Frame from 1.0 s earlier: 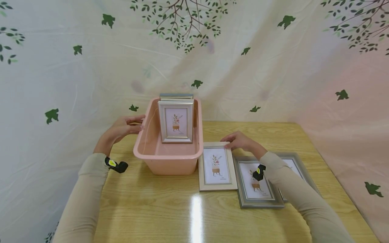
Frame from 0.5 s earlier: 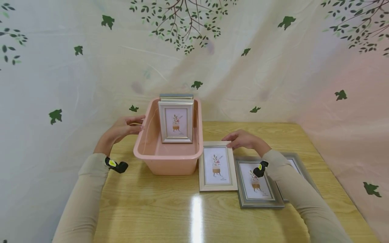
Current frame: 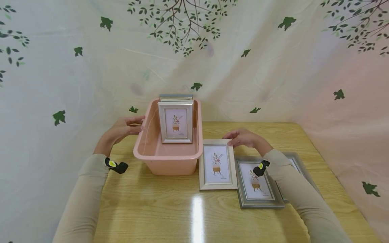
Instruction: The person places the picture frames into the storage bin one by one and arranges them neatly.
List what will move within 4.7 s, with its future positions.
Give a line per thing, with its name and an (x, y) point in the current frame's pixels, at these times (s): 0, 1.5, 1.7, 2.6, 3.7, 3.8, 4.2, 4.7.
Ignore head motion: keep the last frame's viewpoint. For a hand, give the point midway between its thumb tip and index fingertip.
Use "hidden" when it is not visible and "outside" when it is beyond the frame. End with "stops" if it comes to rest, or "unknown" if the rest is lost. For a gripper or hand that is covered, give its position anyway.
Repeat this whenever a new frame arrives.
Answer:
cream picture frame: (217, 164) (223, 152) (223, 150) (229, 124) (223, 98) (219, 97) (205, 100) (192, 108)
left hand: (147, 122) (147, 130) (147, 130) (147, 126) stops
right hand: (226, 142) (234, 128) (235, 127) (244, 102) (248, 72) (243, 72) (229, 75) (213, 82)

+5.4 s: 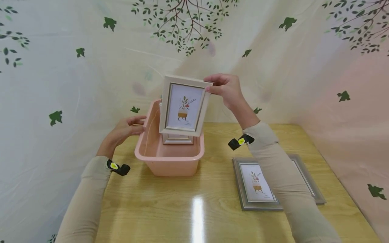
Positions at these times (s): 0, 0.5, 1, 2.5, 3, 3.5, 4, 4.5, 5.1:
cream picture frame: (184, 107) (185, 114) (184, 117) (180, 128) (181, 131) (181, 134) (179, 134) (179, 132) (177, 129)
right hand: (205, 84) (205, 95) (204, 100) (193, 111) (193, 114) (193, 117) (190, 118) (190, 117) (188, 115)

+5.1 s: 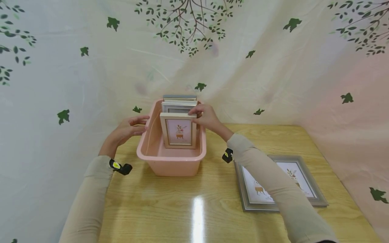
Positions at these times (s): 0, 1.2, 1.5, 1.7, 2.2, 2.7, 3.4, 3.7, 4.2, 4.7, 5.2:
right hand: (191, 117) (192, 113) (193, 113) (193, 113) (194, 112) (201, 109) (222, 123) (231, 131) (246, 146) (255, 158) (255, 162)

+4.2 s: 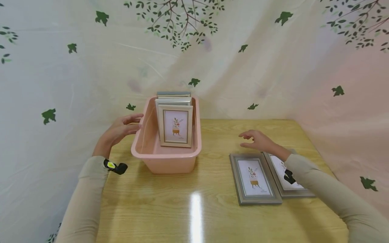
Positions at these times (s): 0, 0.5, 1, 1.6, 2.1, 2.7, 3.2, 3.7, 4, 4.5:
gray picture frame: (253, 178) (253, 178) (253, 178) (254, 178) (253, 178) (245, 173) (237, 168) (237, 168) (237, 166) (235, 162)
right hand: (241, 141) (250, 152) (250, 157) (252, 157) (250, 156) (246, 152) (245, 147) (247, 146) (245, 143) (243, 139)

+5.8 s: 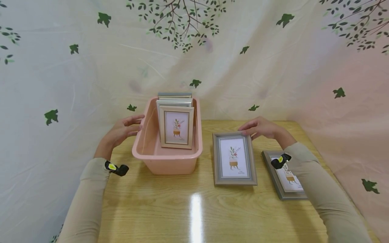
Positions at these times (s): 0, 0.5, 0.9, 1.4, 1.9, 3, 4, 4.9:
gray picture frame: (233, 158) (232, 149) (231, 141) (231, 134) (229, 127) (221, 98) (189, 98) (177, 109)
right hand: (241, 132) (244, 125) (244, 118) (244, 110) (245, 101) (242, 69) (209, 70) (196, 85)

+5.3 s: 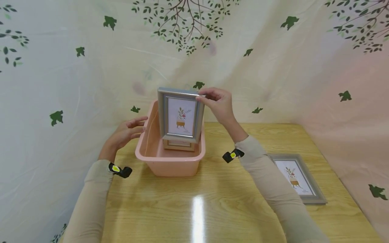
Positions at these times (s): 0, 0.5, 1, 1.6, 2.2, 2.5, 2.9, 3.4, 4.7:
gray picture frame: (181, 117) (181, 125) (181, 126) (181, 127) (181, 133) stops
right hand: (198, 95) (196, 105) (195, 107) (194, 110) (193, 115) (193, 116) (193, 114) (193, 115) (195, 116)

